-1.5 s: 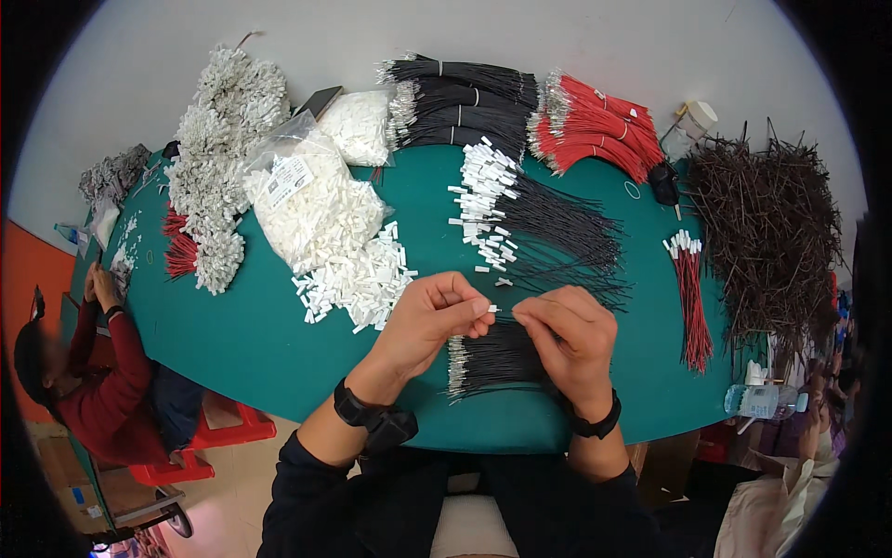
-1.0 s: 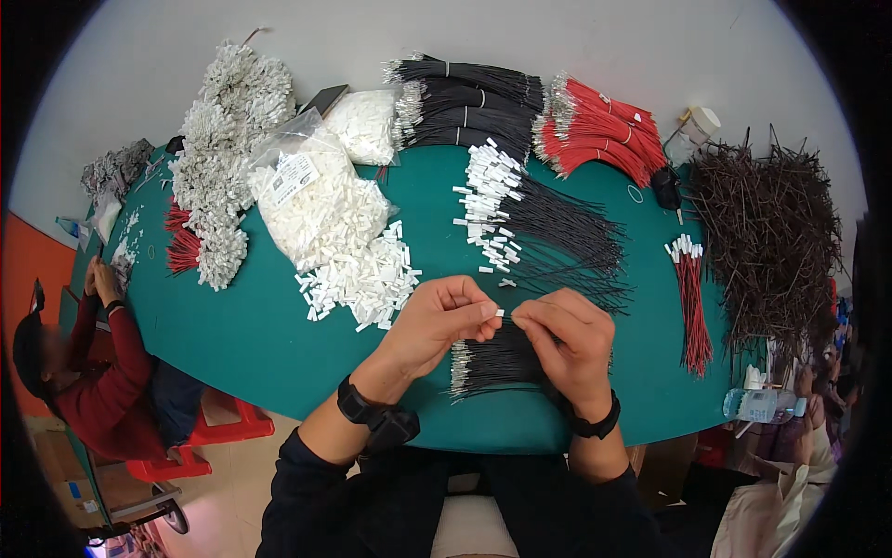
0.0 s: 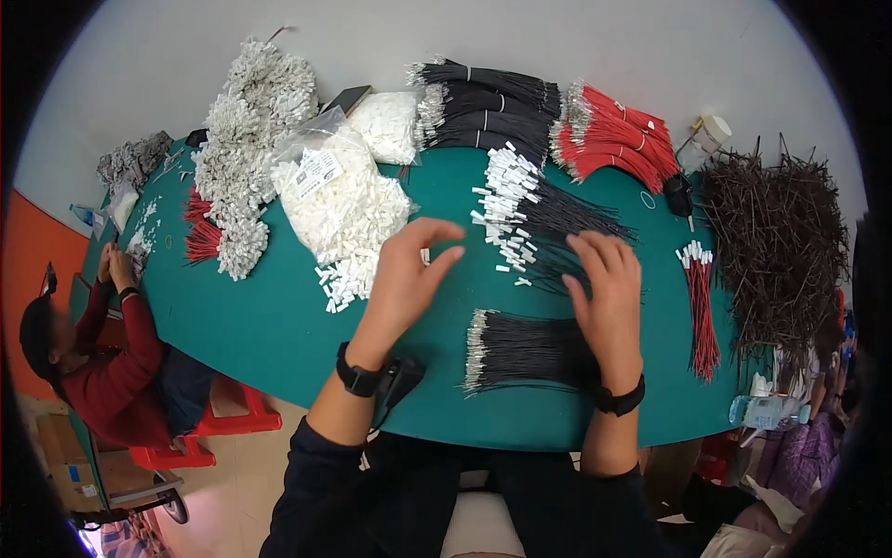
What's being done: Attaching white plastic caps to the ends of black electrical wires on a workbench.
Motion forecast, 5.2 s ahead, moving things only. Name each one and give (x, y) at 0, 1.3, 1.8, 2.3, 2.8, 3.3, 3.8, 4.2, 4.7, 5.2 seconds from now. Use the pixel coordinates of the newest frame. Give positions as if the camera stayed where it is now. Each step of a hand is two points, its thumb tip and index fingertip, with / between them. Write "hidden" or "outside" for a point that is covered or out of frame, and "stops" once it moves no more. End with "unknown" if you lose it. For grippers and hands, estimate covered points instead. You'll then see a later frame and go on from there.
white plastic cap: hidden (490, 287) (500, 294) (501, 297) (506, 303) (511, 311) (503, 295) hidden hidden hidden
black wire: hidden (535, 301) (528, 302) (528, 305) (523, 307) (520, 314) (528, 300) hidden hidden hidden
black wire: hidden hidden hidden hidden hidden hidden hidden hidden (501, 327) (520, 305)
left hand: (461, 259)/(461, 241) (487, 291)/(499, 275) (495, 299)/(501, 287) (495, 305)/(496, 288) (499, 306)/(501, 292) (502, 316)/(503, 306) (493, 303)/(496, 288) (431, 257)/(432, 241) (432, 260)/(431, 245) (486, 293)/(475, 286)
right hand: (572, 273)/(572, 253) (545, 309)/(550, 298) (537, 310)/(543, 298) (536, 311)/(541, 302) (531, 312)/(536, 307) (526, 319)/(530, 312) (544, 306)/(546, 297) (533, 319)/(535, 304) (511, 325)/(516, 324) (529, 312)/(534, 297)

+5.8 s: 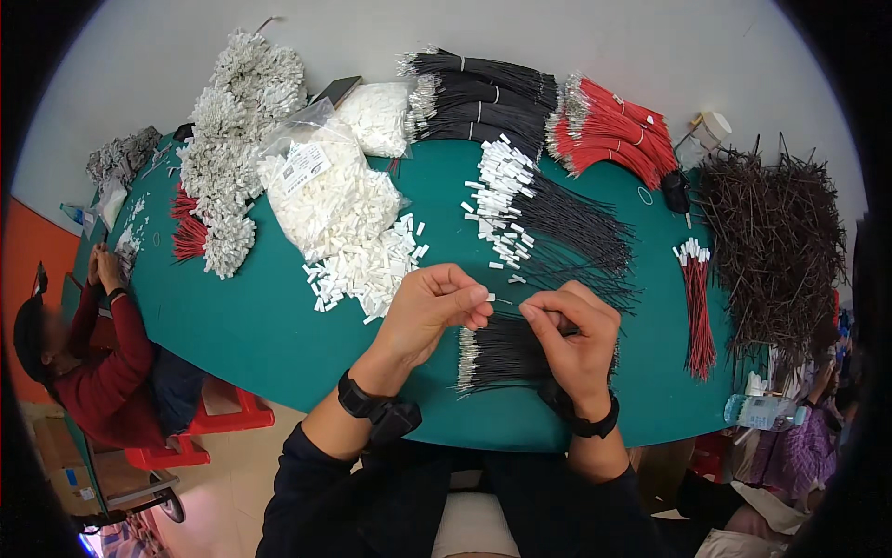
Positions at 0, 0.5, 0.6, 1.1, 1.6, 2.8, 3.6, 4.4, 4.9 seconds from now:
white plastic cap: (491, 297) (489, 300) (489, 301) (493, 294) (499, 301) (483, 255) hidden hidden hidden
black wire: (516, 306) (513, 303) (513, 304) (518, 302) (514, 304) (547, 267) hidden hidden hidden
white plastic cap: hidden hidden hidden hidden hidden hidden (462, 252) (496, 304) (482, 269)
left hand: (478, 286)/(476, 293) (476, 287)/(478, 296) (477, 287)/(478, 297) (483, 295)/(482, 284) (490, 308)/(490, 296) (473, 267)/(473, 255) (452, 258)/(453, 249) (494, 311)/(496, 302) (478, 275)/(489, 265)
right hand: (524, 307)/(530, 301) (522, 307)/(528, 303) (522, 306)/(528, 302) (527, 303)/(533, 299) (523, 306)/(528, 301) (579, 278)/(584, 266) (510, 332)/(512, 331) (504, 312)/(509, 302) (504, 340)/(506, 334)

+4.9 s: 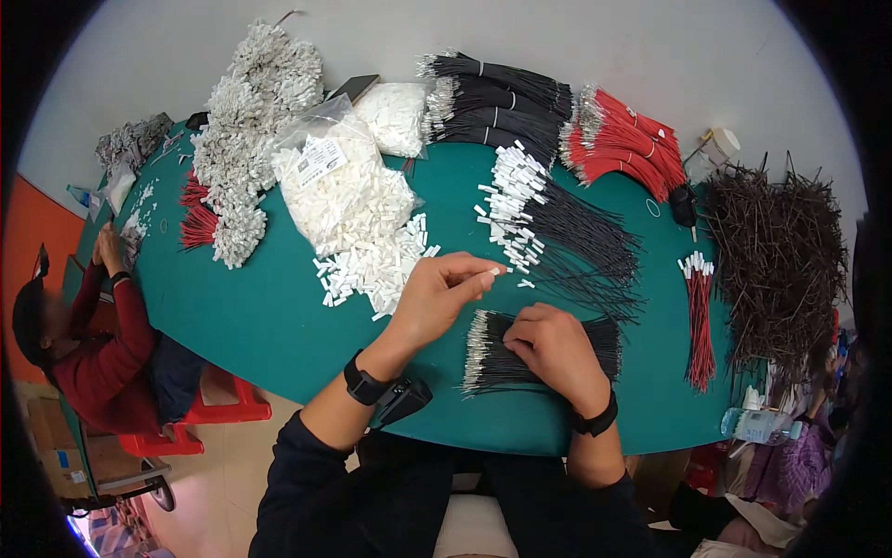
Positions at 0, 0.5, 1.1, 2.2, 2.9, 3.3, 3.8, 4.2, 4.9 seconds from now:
white plastic cap: (493, 272) (496, 270) (502, 270) (504, 294) (512, 307) (512, 311) hidden hidden hidden
black wire: hidden (503, 339) (563, 327) (535, 304) (526, 310) (521, 314) hidden hidden hidden
left hand: (490, 277)/(500, 268) (486, 269)/(500, 264) (491, 269)/(506, 262) (498, 298)/(499, 285) (503, 311)/(506, 301) (505, 314)/(507, 305) (457, 268)/(462, 243) (437, 256)/(433, 248) (455, 273)/(459, 261)
right hand: (511, 344)/(514, 337) (513, 345)/(518, 341) (569, 322)/(574, 315) (544, 306)/(550, 302) (535, 310)/(541, 307) (531, 315)/(536, 309) (579, 280)/(582, 267) (517, 333)/(520, 330) (537, 319)/(542, 312)

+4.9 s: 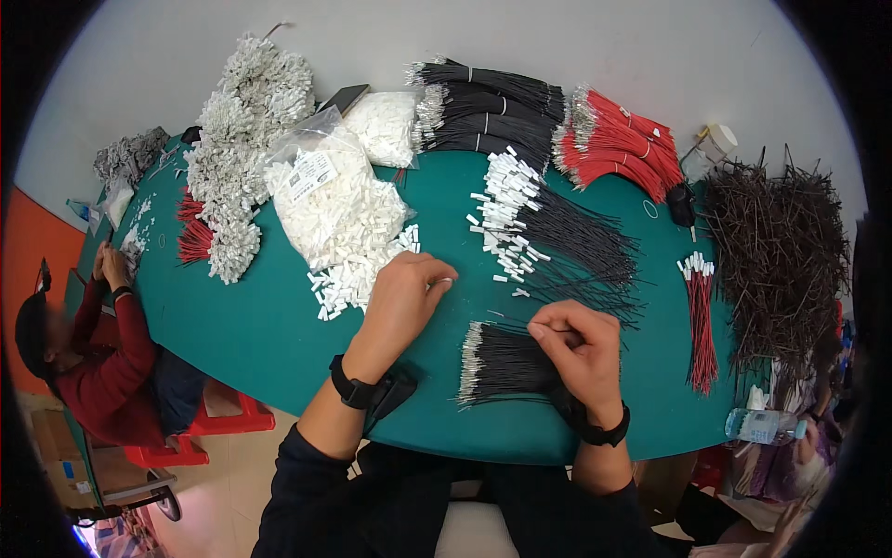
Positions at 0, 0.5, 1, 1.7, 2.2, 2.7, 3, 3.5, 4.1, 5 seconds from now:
white plastic cap: (449, 280) (494, 304) (499, 306) (499, 309) (504, 311) (507, 317) (505, 318) (484, 288) hidden hidden
black wire: (523, 324) (526, 314) (522, 315) (525, 316) (521, 316) (519, 318) (515, 320) (530, 299) hidden hidden
left hand: (447, 284)/(451, 271) (483, 296)/(486, 294) (487, 299)/(487, 301) (486, 301)/(487, 302) (492, 307)/(492, 305) (495, 314)/(499, 309) (496, 314)/(498, 311) (480, 292)/(487, 279) (422, 293)/(424, 279) (426, 312)/(433, 294)
right hand: (530, 329)/(534, 322) (534, 322)/(540, 313) (532, 320)/(535, 312) (532, 317)/(538, 313) (530, 319)/(535, 316) (530, 319)/(532, 314) (525, 322)/(528, 317) (545, 314)/(546, 305) (514, 350)/(518, 345) (512, 349)/(511, 341)

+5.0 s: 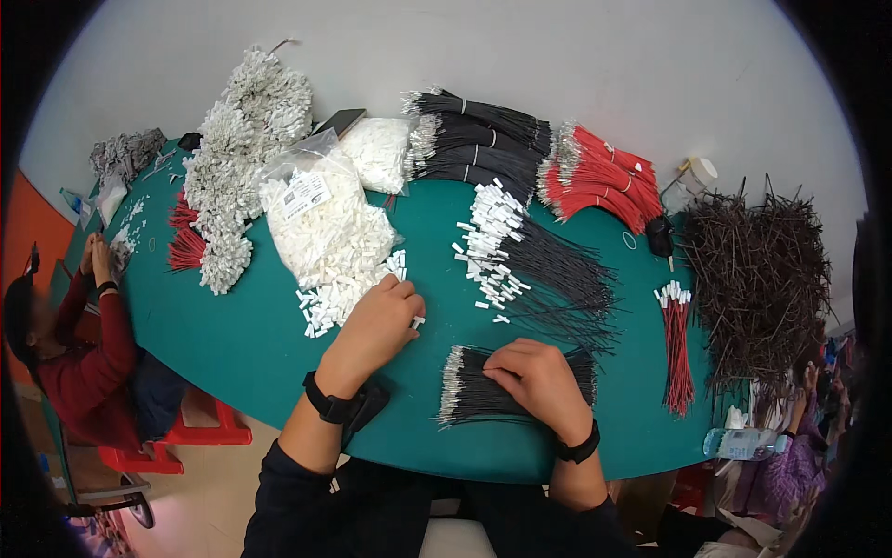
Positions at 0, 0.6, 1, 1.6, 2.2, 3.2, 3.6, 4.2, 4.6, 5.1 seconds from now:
black wire: (481, 370) (500, 355) (501, 341) (505, 342) (503, 338) (499, 343) (497, 343) (493, 348) hidden hidden
left hand: (410, 334)/(417, 317) (420, 328)/(428, 312) (419, 319)/(426, 306) (467, 329)/(473, 320) (470, 328)/(478, 319) (470, 332)/(475, 324) (474, 340)/(479, 332) (478, 344)/(482, 337) (421, 322)/(425, 304) (442, 332)/(441, 313)
right hand: (492, 372)/(492, 364) (514, 358)/(518, 351) (508, 347)/(510, 339) (513, 346)/(517, 337) (513, 345)/(516, 335) (509, 349)/(513, 341) (507, 350)/(511, 342) (502, 352)/(504, 345) (526, 338)/(527, 322) (493, 364)/(498, 364)

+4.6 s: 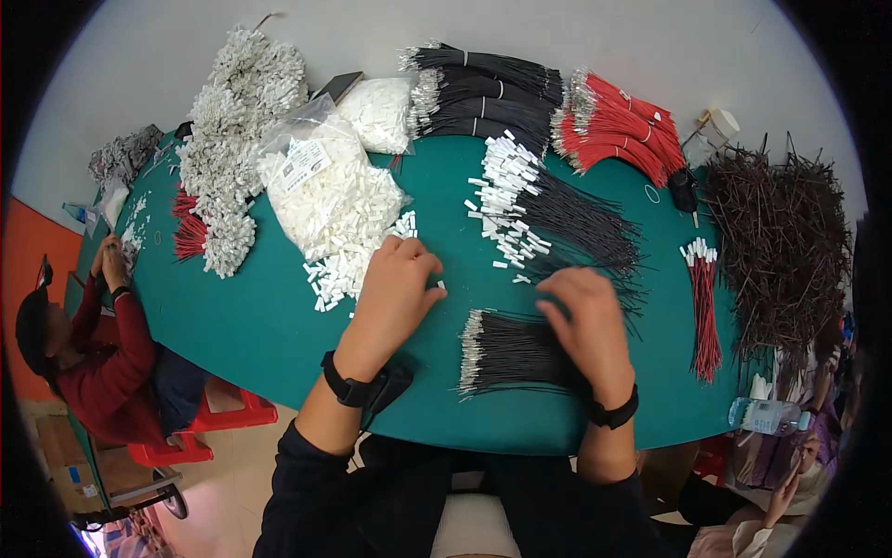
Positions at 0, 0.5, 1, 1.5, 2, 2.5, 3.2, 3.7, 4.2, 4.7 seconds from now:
white plastic cap: (440, 285) (452, 283) (464, 281) (488, 284) (487, 291) (494, 295) (498, 301) (503, 306) hidden hidden
black wire: hidden (505, 313) (509, 310) (538, 304) (529, 302) (527, 303) (519, 307) (514, 311) hidden hidden
left hand: (437, 286)/(440, 267) (459, 296)/(457, 276) (455, 286)/(454, 277) (483, 294)/(498, 272) (485, 293)/(489, 284) (482, 289)/(481, 287) (489, 301)/(493, 291) (494, 305)/(498, 297) (467, 275)/(468, 260) (415, 294)/(416, 285)
right hand: (549, 299)/(550, 281) (515, 327)/(520, 327) (519, 320)/(525, 318) (544, 312)/(553, 301) (538, 309)/(545, 302) (540, 310)/(541, 301) (532, 315)/(533, 304) (526, 316)/(527, 306) (562, 276)/(563, 265) (530, 313)/(533, 319)

